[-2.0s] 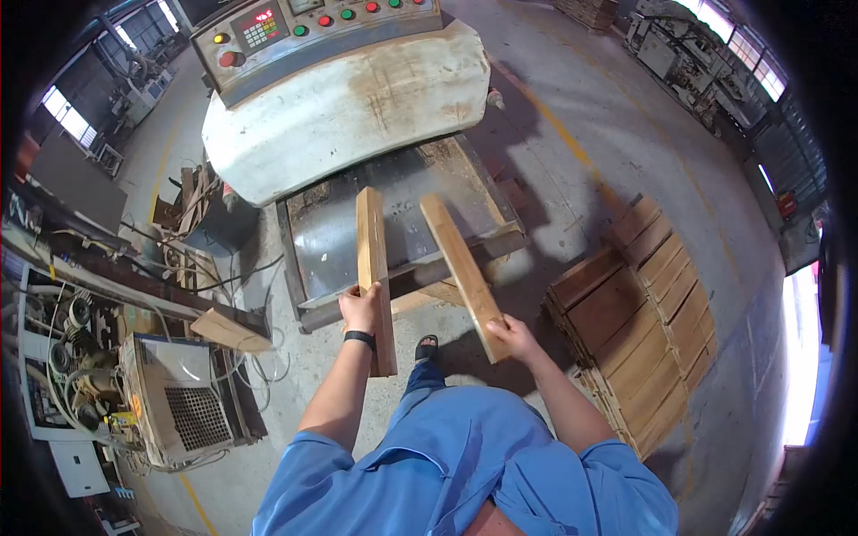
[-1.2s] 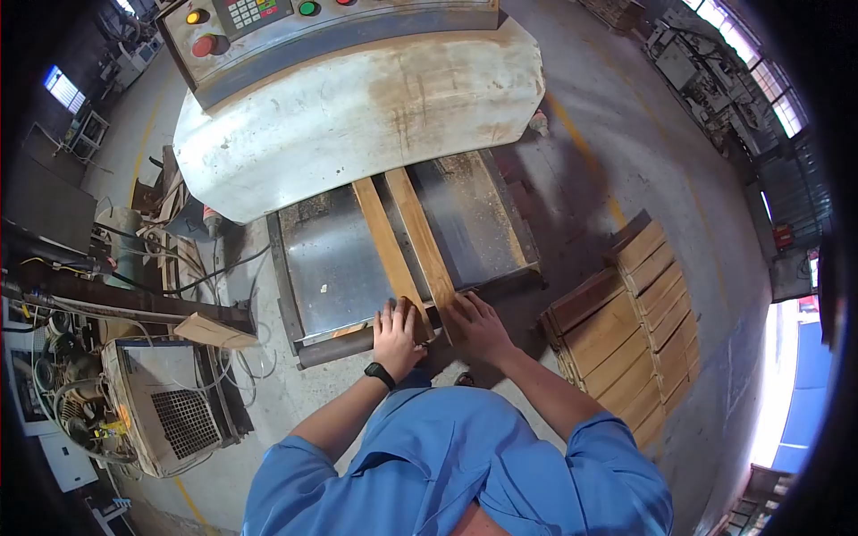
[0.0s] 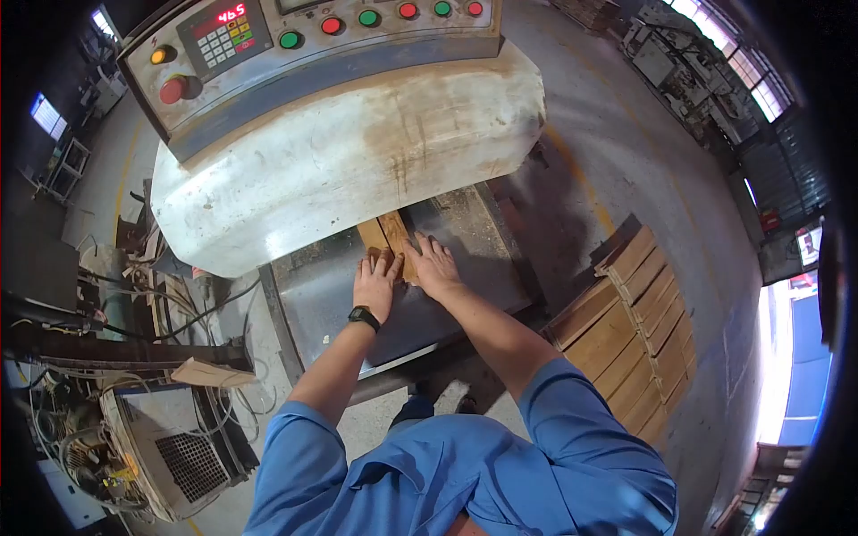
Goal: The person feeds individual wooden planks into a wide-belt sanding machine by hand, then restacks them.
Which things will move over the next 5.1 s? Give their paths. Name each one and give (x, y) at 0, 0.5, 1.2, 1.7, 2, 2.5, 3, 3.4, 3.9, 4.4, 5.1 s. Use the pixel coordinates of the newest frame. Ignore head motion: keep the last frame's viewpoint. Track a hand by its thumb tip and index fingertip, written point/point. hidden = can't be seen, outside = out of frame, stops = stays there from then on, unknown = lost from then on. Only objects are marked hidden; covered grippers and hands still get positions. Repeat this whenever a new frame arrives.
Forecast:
left hand: (390, 280)/(400, 253) (385, 261)/(390, 241) (533, 504)/(552, 498) outside outside unknown
right hand: (416, 270)/(408, 241) (486, 346)/(493, 323) outside outside outside unknown

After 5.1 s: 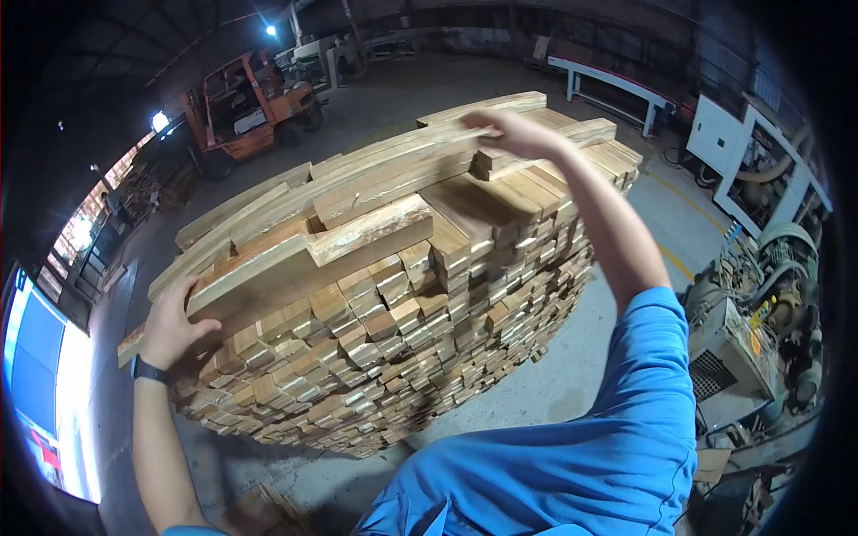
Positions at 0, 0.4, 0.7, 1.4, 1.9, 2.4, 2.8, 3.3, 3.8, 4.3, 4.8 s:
dark brown wooden plank: (228, 295) (228, 291) (230, 302) (270, 339) (258, 382) outside hidden hidden outside outside outside
pale wooden plank: (328, 251) (321, 241) (318, 244) (294, 254) (214, 282) outside hidden hidden hidden hidden outside
light wooden plank: (560, 143) (545, 147) (542, 146) (507, 164) (516, 161) (439, 168) outside hidden hidden hidden hidden
left hand: (215, 331)/(195, 280) (226, 317)/(204, 286) (231, 334)/(202, 301) (274, 378)/(233, 340) (283, 395)/(232, 392) outside unknown
right hand: (476, 147)/(459, 121) (568, 138)/(547, 122) (574, 146)/(559, 127) (548, 161)/(528, 135) (559, 161)/(547, 133) (506, 168)/(498, 130) outside unknown

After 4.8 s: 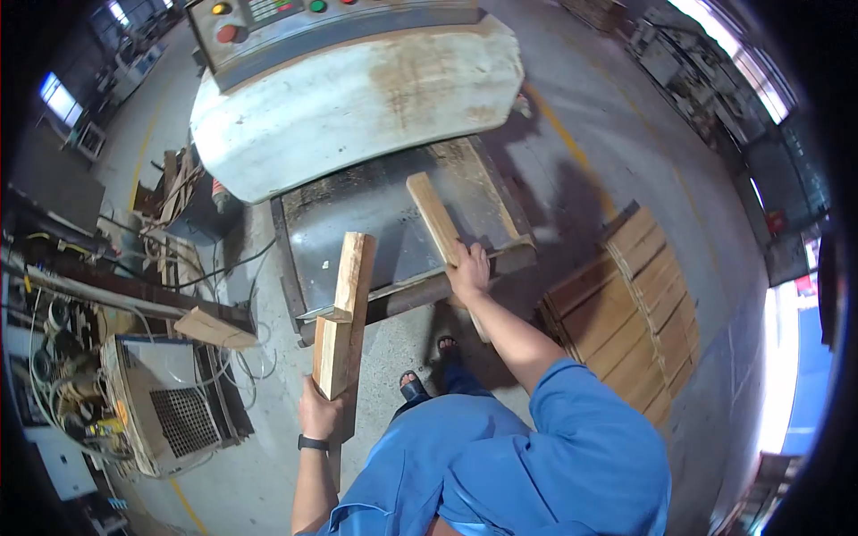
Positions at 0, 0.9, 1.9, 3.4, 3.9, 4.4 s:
dark brown wooden plank: (330, 382) (342, 332) (322, 330) (364, 266) (356, 240) (358, 219)
pale wooden plank: (353, 308) (372, 265) (398, 260) (392, 263) (383, 239) (378, 215)
light wooden plank: (446, 248) (401, 183) (401, 183) hidden hidden hidden
left hand: (343, 397)/(318, 381) (337, 334)/(341, 332) (299, 350)/(344, 357) (397, 329)/(364, 311) (402, 344)/(399, 307) (402, 293)/(387, 254)
right hand: (451, 264)/(457, 240) (361, 328)/(354, 327) (421, 329)/(437, 303) (416, 337)/(418, 318) (408, 316)/(411, 292) (437, 282)/(433, 271)

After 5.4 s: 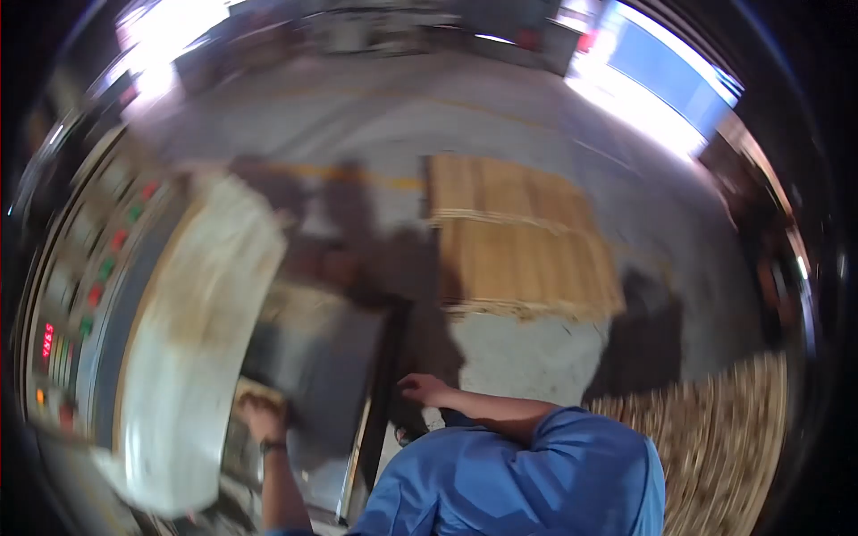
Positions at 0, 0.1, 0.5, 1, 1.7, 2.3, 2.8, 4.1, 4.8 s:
left hand: (286, 403)/(262, 395) (285, 402)/(254, 389) (394, 379)/(374, 357) (595, 462)/(602, 447) (768, 428)/(774, 424) (774, 457)/(779, 458) (770, 464)/(776, 466) (777, 402)/(782, 400) (771, 420)/(778, 407)
right hand: (403, 394)/(400, 383) (417, 392)/(416, 381) (505, 406)/(506, 397) (623, 504)/(627, 497) unknown

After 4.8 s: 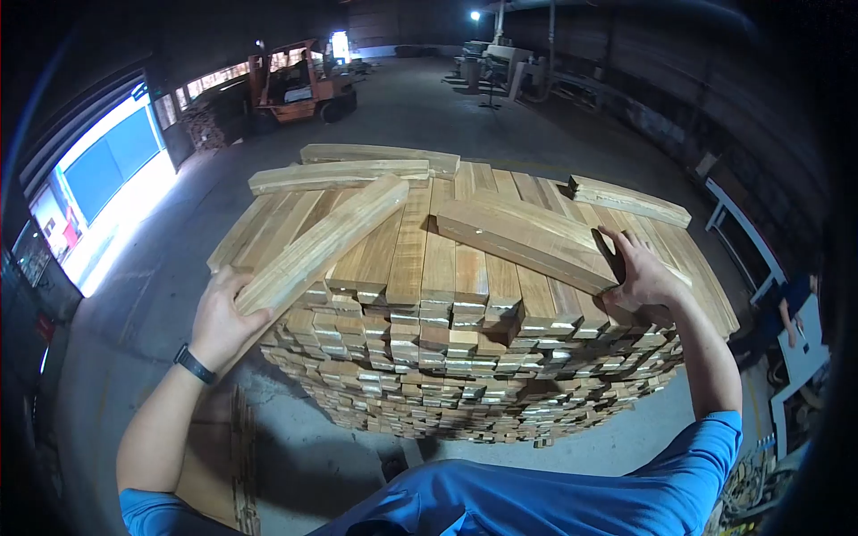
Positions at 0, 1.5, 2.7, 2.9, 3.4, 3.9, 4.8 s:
reddish-brown wooden plank: (526, 245) outside hidden hidden hidden hidden hidden
pale yellow wooden plank: (570, 230) outside hidden hidden hidden hidden hidden
right hand: (608, 303)/(604, 227) outside unknown

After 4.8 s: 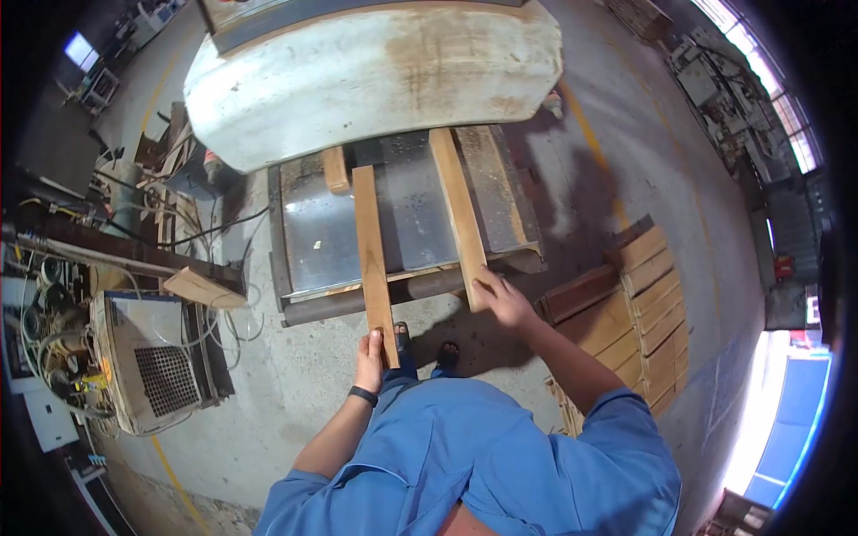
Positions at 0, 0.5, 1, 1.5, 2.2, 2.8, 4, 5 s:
reddish-brown wooden plank: (374, 265) (374, 248) (369, 182) (357, 147) (357, 147) hidden hidden hidden
pale yellow wooden plank: (459, 217) (431, 164) (431, 164) (436, 160) (435, 144) (435, 144) hidden hidden
left hand: (375, 331)/(383, 334) (386, 320)/(377, 315) (378, 330)/(372, 324) (355, 326)/(353, 319) (345, 329)/(345, 321) (431, 358)/(435, 344) outside outside
right hand: (491, 306)/(477, 282) (394, 325)/(375, 273) (381, 235)/(391, 190) (434, 192)/(439, 191) (447, 185)/(452, 182) (510, 389)/(515, 378) unknown

